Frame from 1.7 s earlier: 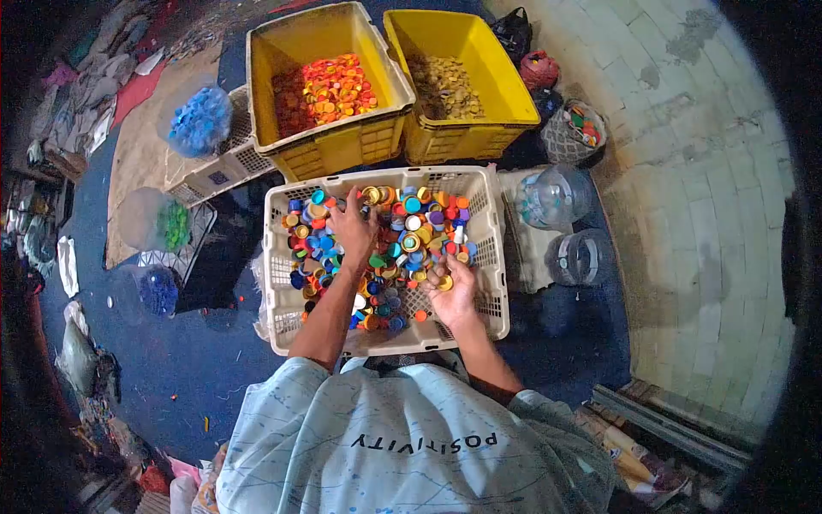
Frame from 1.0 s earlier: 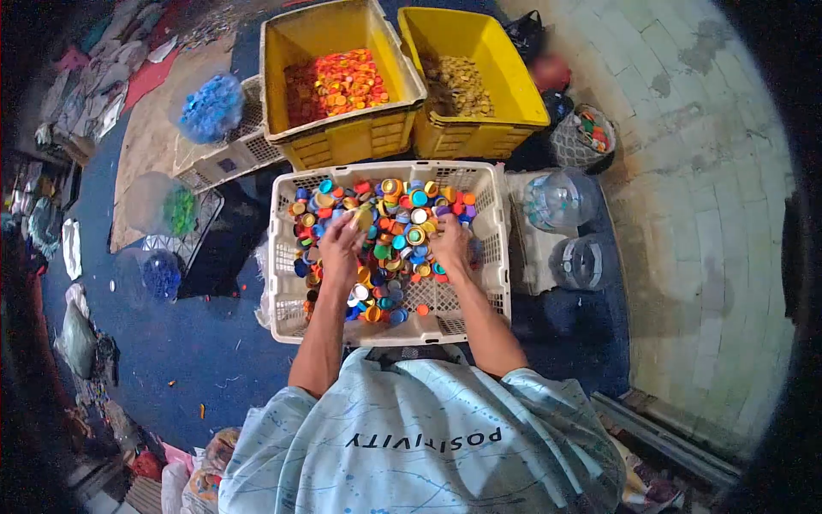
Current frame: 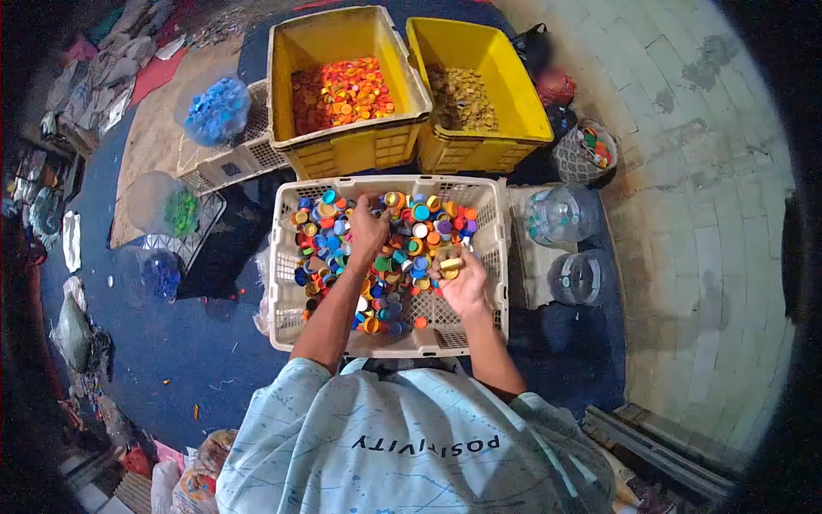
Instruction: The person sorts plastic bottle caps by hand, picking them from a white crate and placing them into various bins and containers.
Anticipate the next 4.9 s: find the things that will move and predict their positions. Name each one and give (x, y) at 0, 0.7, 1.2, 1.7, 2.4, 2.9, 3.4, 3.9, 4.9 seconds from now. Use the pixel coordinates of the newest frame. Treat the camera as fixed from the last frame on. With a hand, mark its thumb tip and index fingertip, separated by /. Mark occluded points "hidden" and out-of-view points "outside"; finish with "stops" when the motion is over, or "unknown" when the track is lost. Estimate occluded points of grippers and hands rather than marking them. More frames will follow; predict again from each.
bunch of gold bottle caps: (451, 267) (445, 256) (409, 266) (413, 258) (514, 131) hidden hidden hidden hidden
bunch of gold bottle caps: (376, 212) (394, 216) (371, 277) (350, 290) (468, 123) hidden hidden hidden hidden
left hand: (391, 208)/(375, 200) (405, 217)/(395, 206) (383, 263)/(388, 255) (343, 265)/(354, 260) (415, 98)/(470, 104) (344, 217)/(350, 213) (345, 272)/(340, 269) (362, 248)/(346, 245) (349, 244)/(353, 243)
right hand: (466, 247)/(456, 255) (421, 254)/(433, 234) (383, 272)/(392, 251) (417, 229)/(406, 228) (548, 152)/(541, 155) (458, 221)/(466, 210) (389, 234)/(392, 215) (398, 229)/(400, 214) (405, 237)/(409, 226)

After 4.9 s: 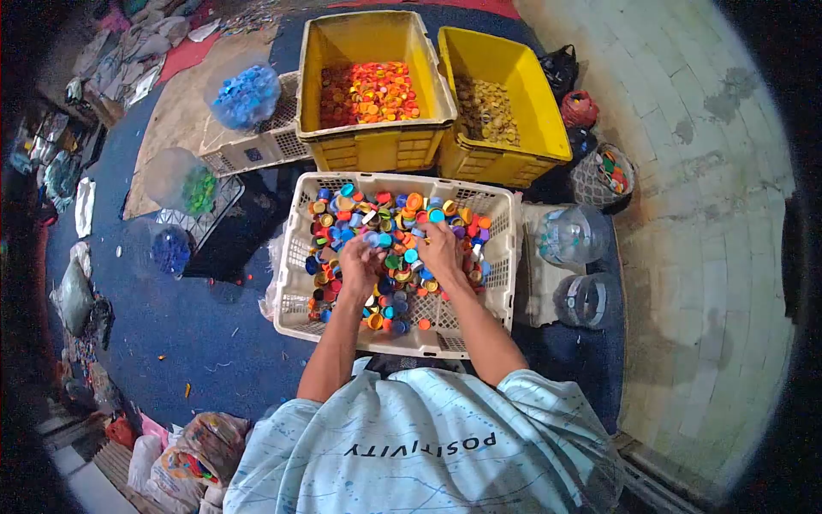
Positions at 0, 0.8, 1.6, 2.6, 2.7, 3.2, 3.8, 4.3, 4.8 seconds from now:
bunch of light blue bottle caps: (369, 244) (344, 226) (285, 294) (179, 213) (178, 159) hidden hidden hidden hidden
bunch of light blue bottle caps: (425, 235) (424, 251) (352, 282) (203, 219) (198, 160) hidden hidden hidden hidden
left hand: (363, 237)/(368, 237) (356, 225)/(343, 212) (277, 287)/(283, 275) (166, 202)/(182, 199) (163, 149)/(181, 145) (170, 155)/(191, 159) (201, 291)/(204, 295) (334, 281)/(326, 253) (383, 251)/(379, 225)
right hand: (419, 237)/(424, 226) (416, 250)/(419, 254) (353, 267)/(341, 263) (211, 210)/(206, 207) (209, 150)/(203, 149) (219, 152)/(221, 152) (226, 333)/(233, 325) (359, 347)/(372, 338) (437, 297)/(447, 283)

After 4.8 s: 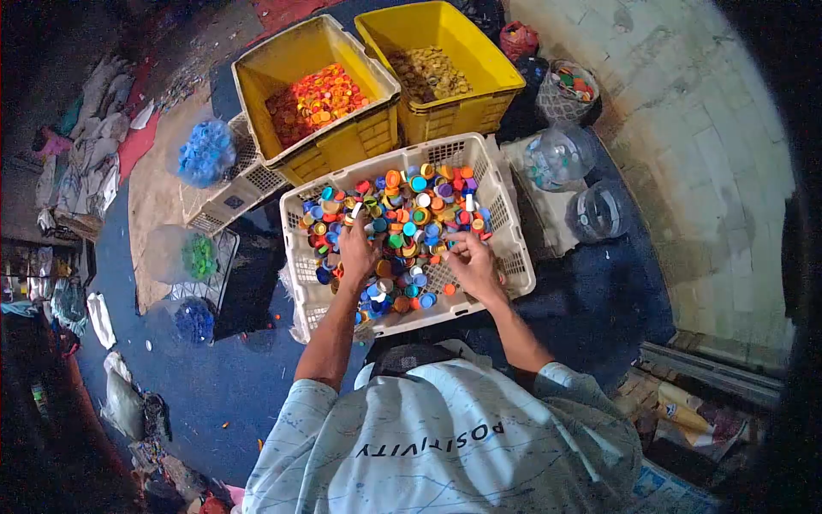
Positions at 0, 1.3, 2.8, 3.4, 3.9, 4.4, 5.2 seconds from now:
bunch of teal bottle caps: hidden hidden (346, 262) (377, 255) (351, 263) (341, 266) (323, 260)
bunch of teal bottle caps: hidden (407, 223) (418, 190) (395, 225) (396, 244) (376, 265) (355, 267)
orange bottle cap: hidden hidden hidden (395, 242) (362, 246) (353, 252) (332, 250)
left hand: (380, 234)/(366, 211) (319, 223)/(324, 229) (343, 243)/(350, 245) (406, 252)/(388, 238) (372, 254)/(355, 238) (367, 263)/(354, 235) (323, 259)/(331, 232)
right hand: (444, 254)/(449, 238) (404, 230)/(408, 208) (418, 181)/(415, 180) (406, 212)/(396, 210) (371, 245)/(376, 224) (361, 246)/(372, 243) (343, 263)/(340, 243)

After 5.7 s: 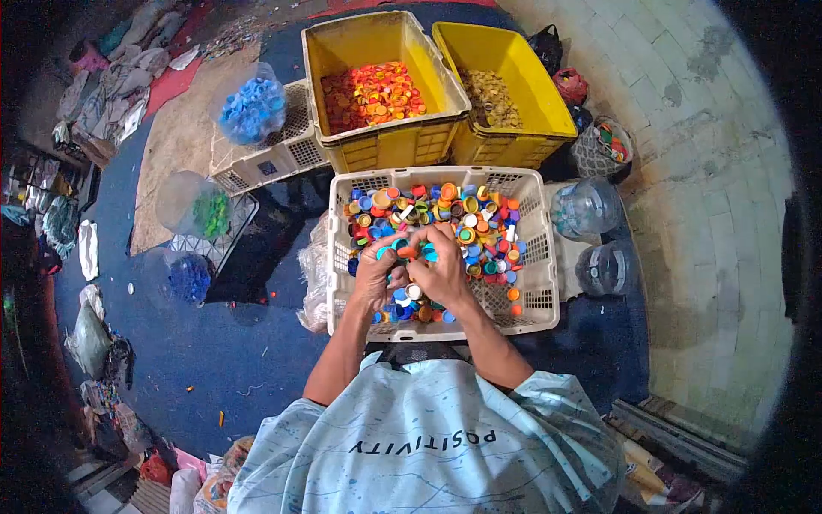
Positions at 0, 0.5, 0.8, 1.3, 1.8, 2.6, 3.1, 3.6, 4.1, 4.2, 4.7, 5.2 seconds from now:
bunch of teal bottle caps: (387, 252) (446, 271) (479, 281) (613, 253) hidden hidden hidden hidden hidden hidden hidden hidden
bunch of teal bottle caps: (429, 253) (440, 262) (524, 279) (626, 276) hidden hidden hidden hidden hidden hidden hidden hidden
bunch of white bottle caps: hidden hidden hidden hidden hidden hidden (471, 219) (517, 221) (555, 241) (546, 245) (523, 244) (501, 243)
bunch of white bottle caps: hidden hidden hidden hidden hidden hidden hidden hidden hidden hidden (387, 305) (411, 291)
left hand: (395, 246)/(403, 233) (428, 246)/(438, 256) (486, 255)/(497, 265) (613, 232)/(622, 241) (629, 213)/(634, 222) (490, 303)/(483, 295) (449, 285)/(437, 279) (465, 258)/(454, 246) (462, 251)/(458, 242) (461, 252)/(458, 243) (382, 287)/(382, 291) (418, 294)/(396, 296)
right hand: (412, 263)/(416, 246) (432, 275)/(439, 240) (512, 273)/(519, 259) (634, 278)/(631, 271) (640, 247)/(633, 242) (508, 234)/(513, 224) (463, 223)/(477, 206) (524, 219)/(518, 211) (565, 226)/(560, 231) (545, 222)/(542, 225) (419, 212)/(400, 208) (435, 202)/(439, 183)

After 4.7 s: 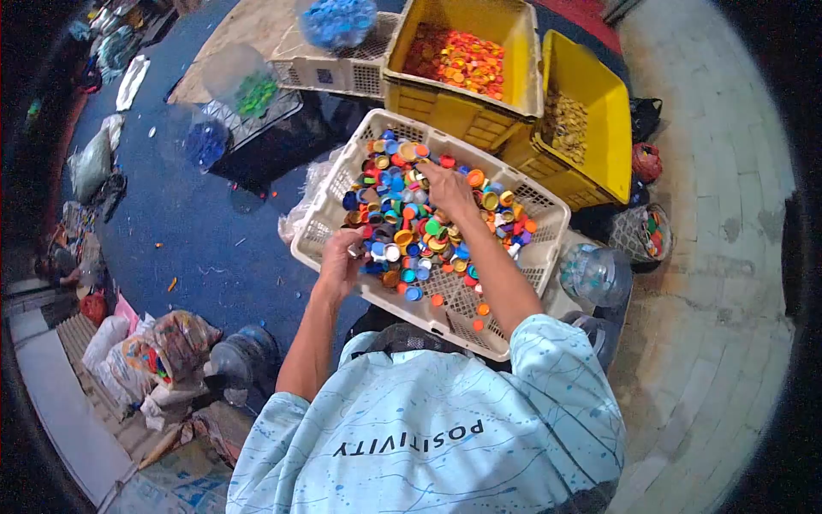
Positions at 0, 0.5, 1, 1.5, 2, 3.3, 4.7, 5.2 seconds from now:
bunch of white bottle caps: (517, 266) (495, 252) (475, 239) (553, 332) (601, 363) hidden hidden hidden
bunch of white bottle caps: (356, 249) (390, 251) (449, 263) (538, 282) (603, 331) hidden hidden hidden
bunch of dark bottle caps: hidden hidden hidden hidden hidden hidden (474, 246) (461, 258)
left hand: (360, 229)/(358, 233) (394, 257)/(374, 248) (399, 249)/(386, 246) (533, 294)/(548, 276) (611, 313)/(613, 324) (460, 283)/(465, 279) (419, 170)/(426, 152) (428, 165)/(433, 151)
right hand: (435, 181)/(421, 167) (456, 179)/(470, 164) (481, 234)/(480, 223) (556, 339)/(561, 317) (603, 371)/(605, 357) (496, 253)/(510, 239) (488, 243)/(485, 230) (468, 242)/(467, 244)

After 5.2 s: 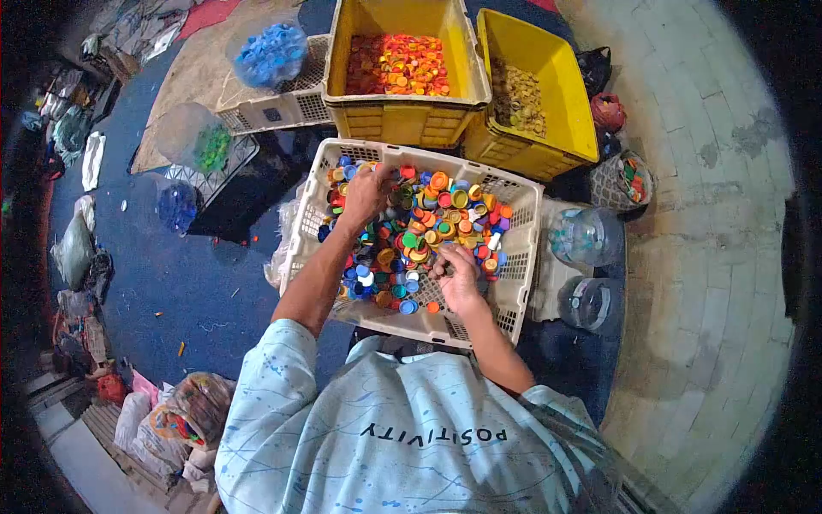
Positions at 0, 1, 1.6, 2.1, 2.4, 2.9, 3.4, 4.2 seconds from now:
bunch of dark bottle caps: (442, 266) (427, 270) (398, 261) (396, 255) (395, 252) (414, 271) (413, 279) (456, 289)
bunch of dark bottle caps: hidden (390, 177) (309, 228) (326, 273) (334, 268) (346, 259) (356, 251) (380, 270)
left hand: (389, 182)/(390, 167) (392, 173)/(379, 162) (297, 221)/(310, 208) (331, 252)/(330, 261) (352, 257)/(343, 259) (368, 246)/(345, 254) (355, 239)/(347, 252) (382, 254)/(393, 253)
right hand: (445, 249)/(444, 251) (419, 255)/(421, 254) (387, 268)/(394, 255) (371, 259)/(374, 250) (394, 249)/(399, 242) (414, 266)/(419, 263) (412, 276)/(415, 274) (455, 286)/(452, 269)

